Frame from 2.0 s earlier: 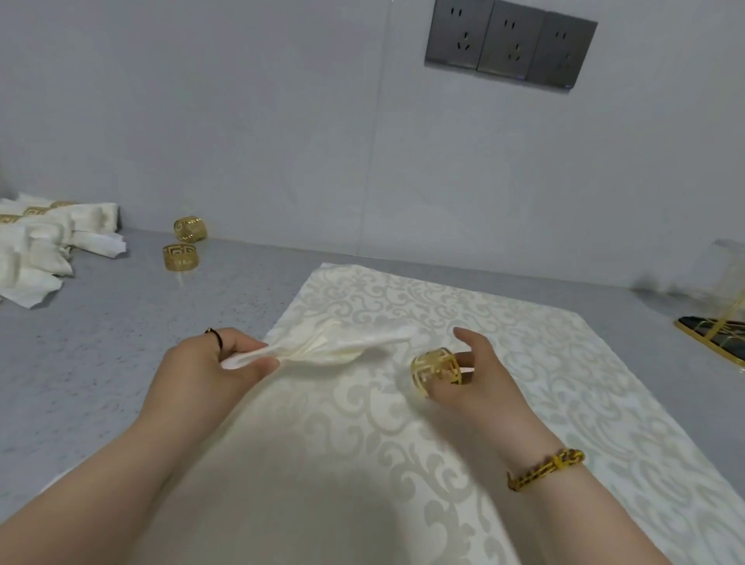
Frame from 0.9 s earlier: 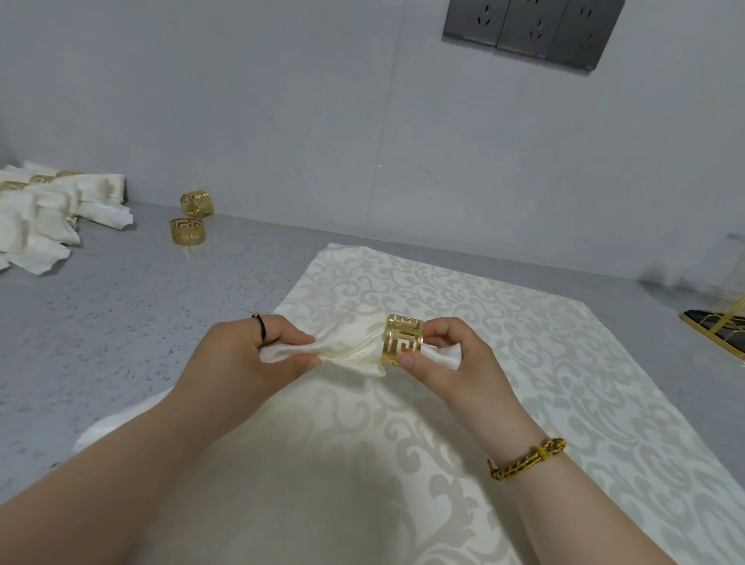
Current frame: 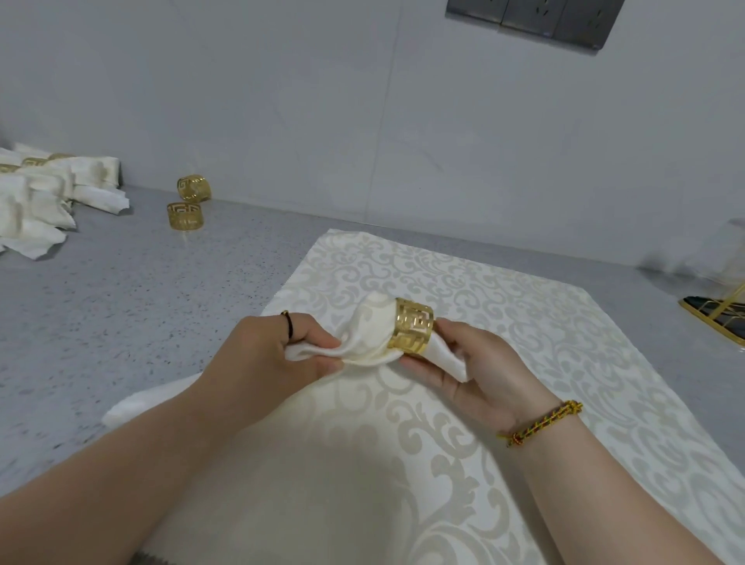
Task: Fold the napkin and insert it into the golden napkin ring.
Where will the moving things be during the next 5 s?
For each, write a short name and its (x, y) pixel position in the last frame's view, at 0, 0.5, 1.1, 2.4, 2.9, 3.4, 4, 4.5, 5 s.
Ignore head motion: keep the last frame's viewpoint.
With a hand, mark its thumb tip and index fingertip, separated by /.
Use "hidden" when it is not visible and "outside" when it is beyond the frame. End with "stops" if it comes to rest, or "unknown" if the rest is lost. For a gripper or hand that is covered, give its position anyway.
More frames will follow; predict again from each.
golden napkin ring: (412, 326) (403, 347) (401, 352) (350, 361) (351, 371) (359, 358) (365, 376) (367, 381) (373, 378)
cream patterned napkin: (370, 333) (369, 364) (393, 351) (381, 353) (350, 377) (357, 365) (363, 381) (363, 384) (388, 386)
left hand: (344, 363)/(357, 350) (364, 387)/(370, 344) (419, 356)/(406, 345) (376, 366)/(359, 339) (318, 332)/(327, 312) (282, 306)/(288, 287) (312, 363)/(310, 293) (301, 385)/(276, 320) (397, 377)/(401, 317)
right hand: (418, 325)/(393, 327) (396, 351)/(392, 356) (397, 356)/(408, 368) (407, 322)/(409, 352) (408, 342)/(411, 353) (409, 350)/(405, 373) (416, 332)/(427, 366) (435, 383)/(456, 353) (441, 420)/(458, 364)

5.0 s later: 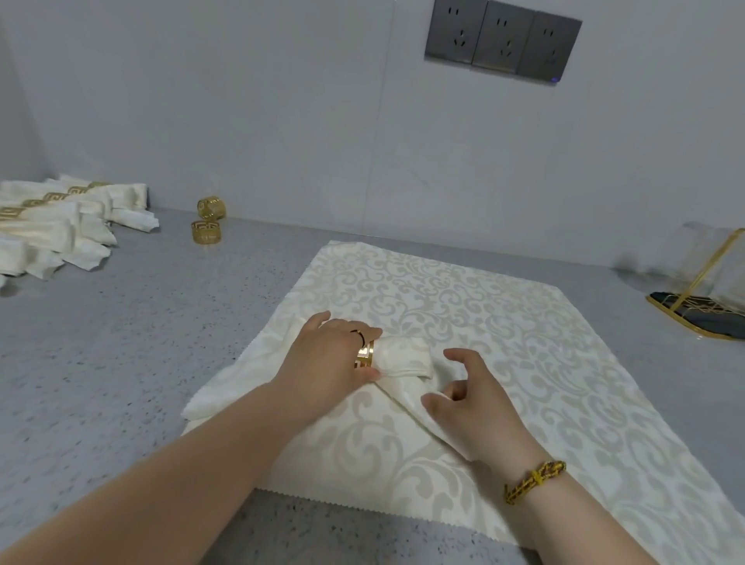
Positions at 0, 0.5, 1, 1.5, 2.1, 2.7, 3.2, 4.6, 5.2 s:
golden napkin ring: (365, 354) (355, 354) (214, 300) outside outside stops
cream patterned napkin: (378, 362) (356, 361) (240, 313) outside outside stops
cream patterned napkin: (425, 355) (425, 355) (425, 355) (425, 355) (425, 355) (425, 355) (425, 355) (380, 369) (313, 431)
left hand: (385, 354)/(387, 307) (308, 324)/(288, 347) (150, 279)/(161, 282) outside outside (15, 255)/(33, 243) (247, 481)/(253, 441) (385, 424)/(391, 390) (222, 377)/(159, 394)
right hand: (419, 385)/(434, 344) (405, 350)/(442, 362) (279, 298)/(290, 310) outside outside (28, 279)/(27, 281) (294, 402)/(298, 400) (513, 390)/(475, 376) (424, 312)/(413, 314)

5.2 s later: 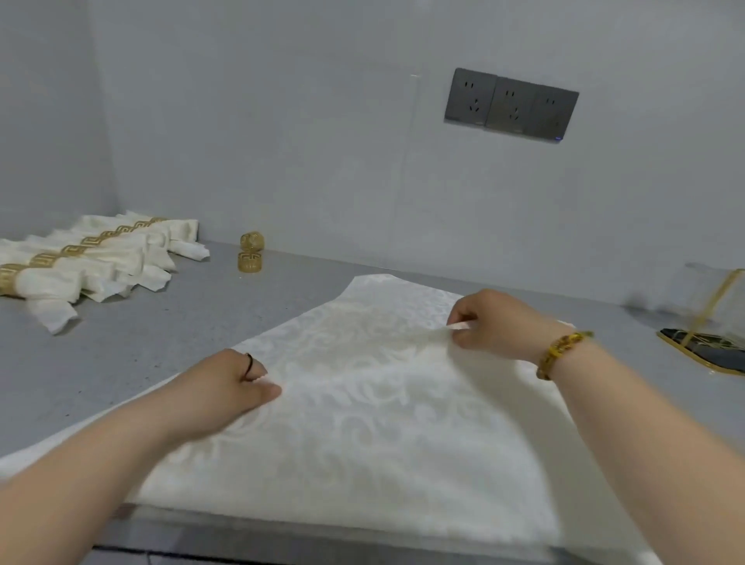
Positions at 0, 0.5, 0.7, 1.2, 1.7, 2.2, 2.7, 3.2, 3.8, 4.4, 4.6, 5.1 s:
cream patterned napkin: (361, 425) (336, 398) (331, 390) (316, 385) (332, 366) (365, 377) (370, 379) (369, 387) (364, 387) (352, 401) (355, 388) (365, 379)
left hand: (280, 380)/(238, 387) (261, 321)/(257, 329) (260, 320)/(264, 312) (274, 331)/(277, 314) (308, 366)/(326, 330) (332, 432)/(360, 368) (350, 399)/(321, 435) (359, 355)/(360, 338) (335, 349)/(357, 331) (354, 338)/(356, 338) (351, 293)/(356, 294) (364, 307)/(367, 305)
right hand: (452, 330)/(442, 332) (387, 295)/(382, 292) (370, 295)/(373, 288) (356, 294)/(356, 294) (364, 319)/(359, 313) (456, 374)/(455, 352) (467, 433)/(471, 450) (429, 368)/(435, 377) (372, 303)/(382, 309) (385, 312)/(372, 314) (378, 306)/(375, 317) (376, 313)/(371, 311)

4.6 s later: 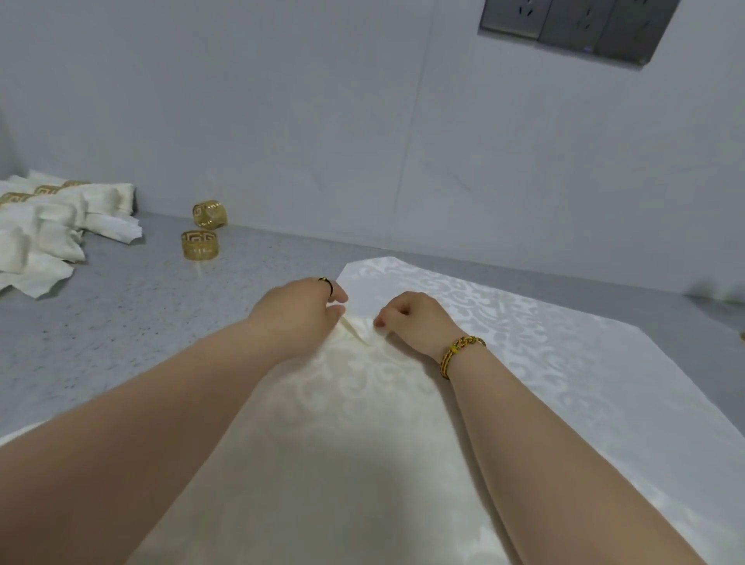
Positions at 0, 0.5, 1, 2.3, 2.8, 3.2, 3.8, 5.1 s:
cream patterned napkin: (349, 437) (364, 420) (371, 461) (368, 493) (365, 484) (368, 499) (362, 494) (352, 553)
left hand: (341, 299)/(349, 297) (361, 315)/(366, 312) (353, 345)/(366, 348) (354, 364)/(347, 370) (350, 368)/(350, 355) (354, 405)/(361, 408) (341, 411)/(348, 370) (351, 473)/(343, 493)
right hand: (382, 313)/(377, 328) (379, 323)/(373, 321) (413, 340)/(383, 348) (401, 385)/(394, 384) (404, 377)/(384, 369) (425, 414)/(397, 410) (403, 427)/(382, 383) (423, 485)/(409, 503)

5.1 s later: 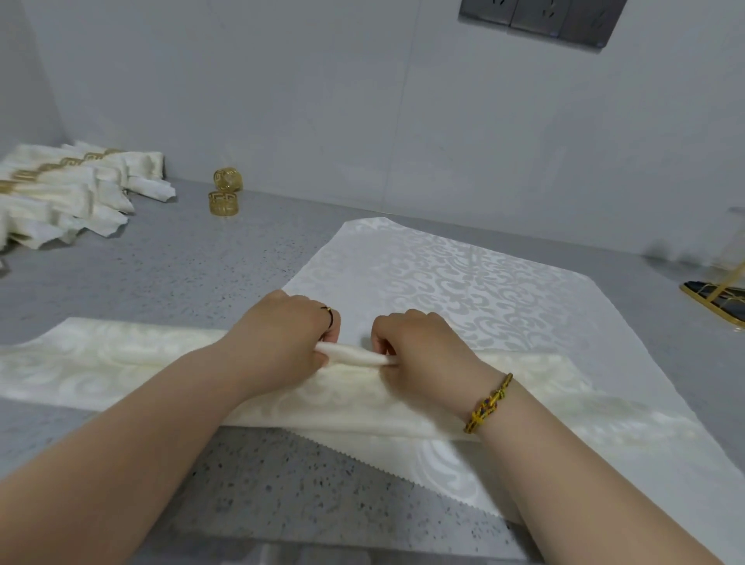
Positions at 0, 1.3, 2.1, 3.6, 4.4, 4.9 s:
cream patterned napkin: (343, 390) (342, 425) (323, 412) (380, 425) (425, 438) (434, 438)
left hand: (343, 338)/(337, 342) (313, 454)/(318, 421) (264, 380)/(264, 329) (387, 391)/(351, 402) (362, 492)/(400, 416) (384, 416)/(380, 433)
right hand: (390, 347)/(379, 351) (379, 439)/(369, 423) (411, 372)/(401, 321) (359, 448)/(368, 383) (489, 434)/(522, 487) (549, 391)/(573, 366)

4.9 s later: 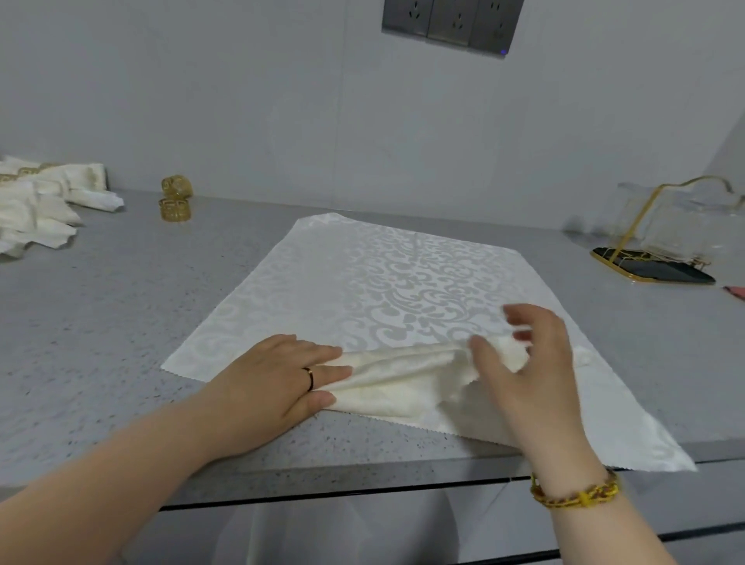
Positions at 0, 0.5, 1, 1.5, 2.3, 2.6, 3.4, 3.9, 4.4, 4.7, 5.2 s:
cream patterned napkin: (384, 382) (377, 383) (386, 388) (408, 385) (397, 360) (320, 356) (319, 390) (323, 390) (315, 388) (334, 383) (339, 374)
left hand: (340, 366)/(341, 388) (336, 408)/(359, 370) (375, 374)/(345, 379) (370, 391)/(392, 398) (383, 377)/(407, 350) (323, 384)/(305, 318) (283, 360)/(293, 359) (304, 351)/(288, 359) (293, 337)/(304, 322) (333, 381)/(346, 323) (296, 374)/(331, 323)
right hand: (462, 324)/(479, 305) (402, 411)/(396, 424) (414, 367)/(388, 339) (464, 323)/(495, 358) (402, 299)/(426, 225) (371, 340)/(343, 316) (362, 357)/(357, 372) (354, 360)/(353, 354) (335, 364)/(346, 360) (327, 355)/(333, 339) (385, 388)/(378, 397)

